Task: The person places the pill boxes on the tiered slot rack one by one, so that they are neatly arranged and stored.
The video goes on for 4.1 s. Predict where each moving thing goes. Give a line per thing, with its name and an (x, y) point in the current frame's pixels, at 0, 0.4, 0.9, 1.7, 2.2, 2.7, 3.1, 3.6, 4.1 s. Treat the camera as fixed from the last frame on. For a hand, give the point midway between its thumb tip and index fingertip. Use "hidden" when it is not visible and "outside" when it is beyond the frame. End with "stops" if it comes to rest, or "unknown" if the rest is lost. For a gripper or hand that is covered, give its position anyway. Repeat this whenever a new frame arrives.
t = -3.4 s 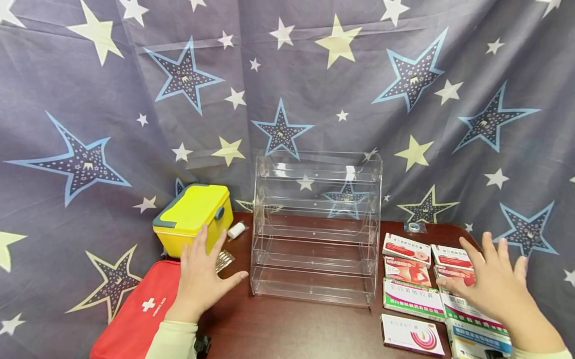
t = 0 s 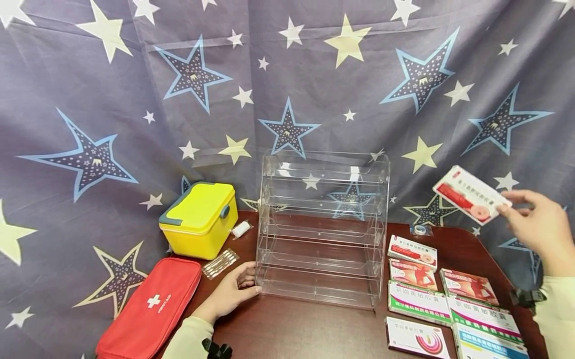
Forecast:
white and red pill box: (472, 195) (422, 141) (327, 146) (294, 161) stops
right hand: (492, 200) (445, 147) (345, 142) (308, 153) (311, 153) (395, 165) (417, 223) (427, 249) (425, 253)

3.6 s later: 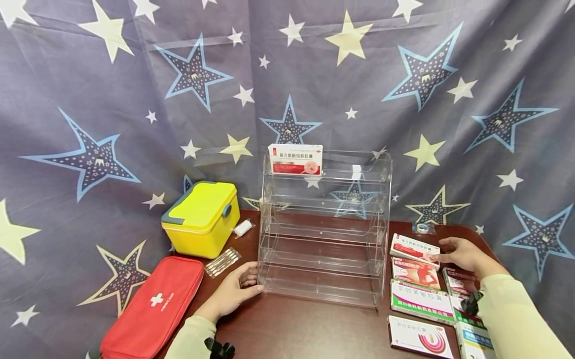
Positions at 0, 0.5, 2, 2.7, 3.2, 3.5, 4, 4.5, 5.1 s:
white and red pill box: (415, 249) (415, 250) (423, 246) (439, 136) (370, 135) (362, 151) (359, 160) stops
right hand: (429, 248) (428, 252) (436, 244) (455, 150) (391, 138) (380, 148) (378, 150) (377, 152) (396, 157)

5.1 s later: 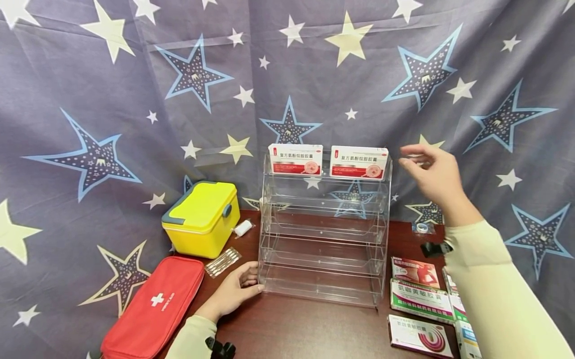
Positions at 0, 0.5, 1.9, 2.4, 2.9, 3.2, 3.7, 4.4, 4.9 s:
small red pill box: (448, 279) (448, 279) hidden (470, 284) (476, 284) (473, 278) (477, 254) (400, 196) (319, 184)
right hand: (396, 157) (457, 229) unknown

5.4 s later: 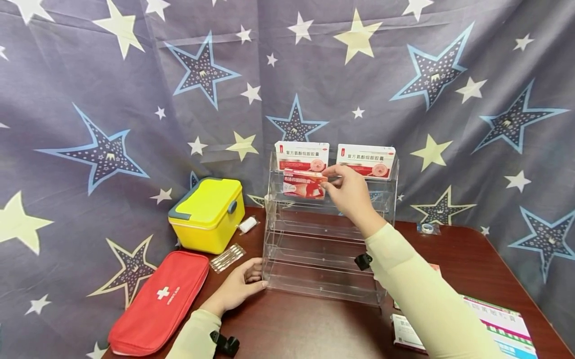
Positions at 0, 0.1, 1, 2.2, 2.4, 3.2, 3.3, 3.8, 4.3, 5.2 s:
small red pill box: (436, 271) (436, 271) (436, 271) (436, 271) (436, 271) (422, 272) (422, 272) (421, 272) (425, 271) (455, 221)
right hand: (315, 179) (314, 179) (308, 182) (397, 216) (421, 230) (429, 268) (429, 269) (429, 271) (437, 269) (470, 230)

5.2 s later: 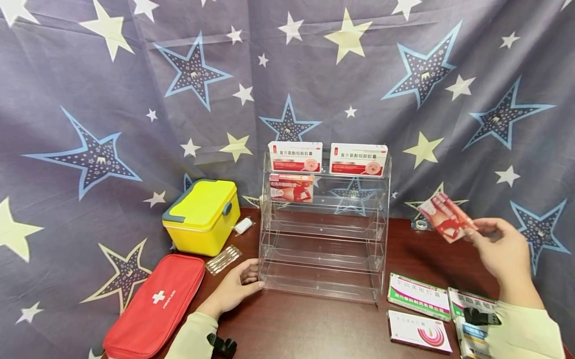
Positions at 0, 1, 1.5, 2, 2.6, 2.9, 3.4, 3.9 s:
small red pill box: (447, 217) (363, 172) (354, 189) stops
right hand: (462, 226) (380, 170) (369, 180) (367, 184) (367, 185) (368, 185) (373, 184) (434, 245)

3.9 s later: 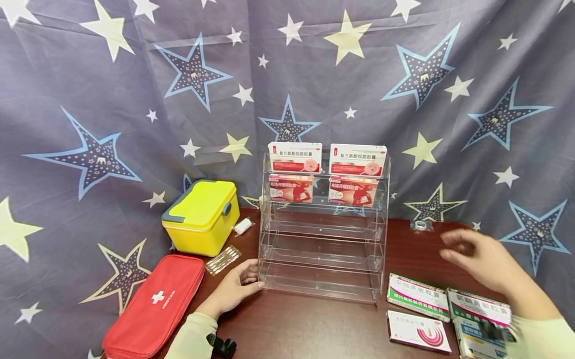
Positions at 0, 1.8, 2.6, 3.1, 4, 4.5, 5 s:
white, green and magenta pill box: (479, 309) (486, 308) (473, 256) (368, 216) (296, 218) (292, 219) (291, 220)
right hand: (433, 245) (496, 299) (497, 256) (392, 214) (310, 212) (306, 213) (305, 213)

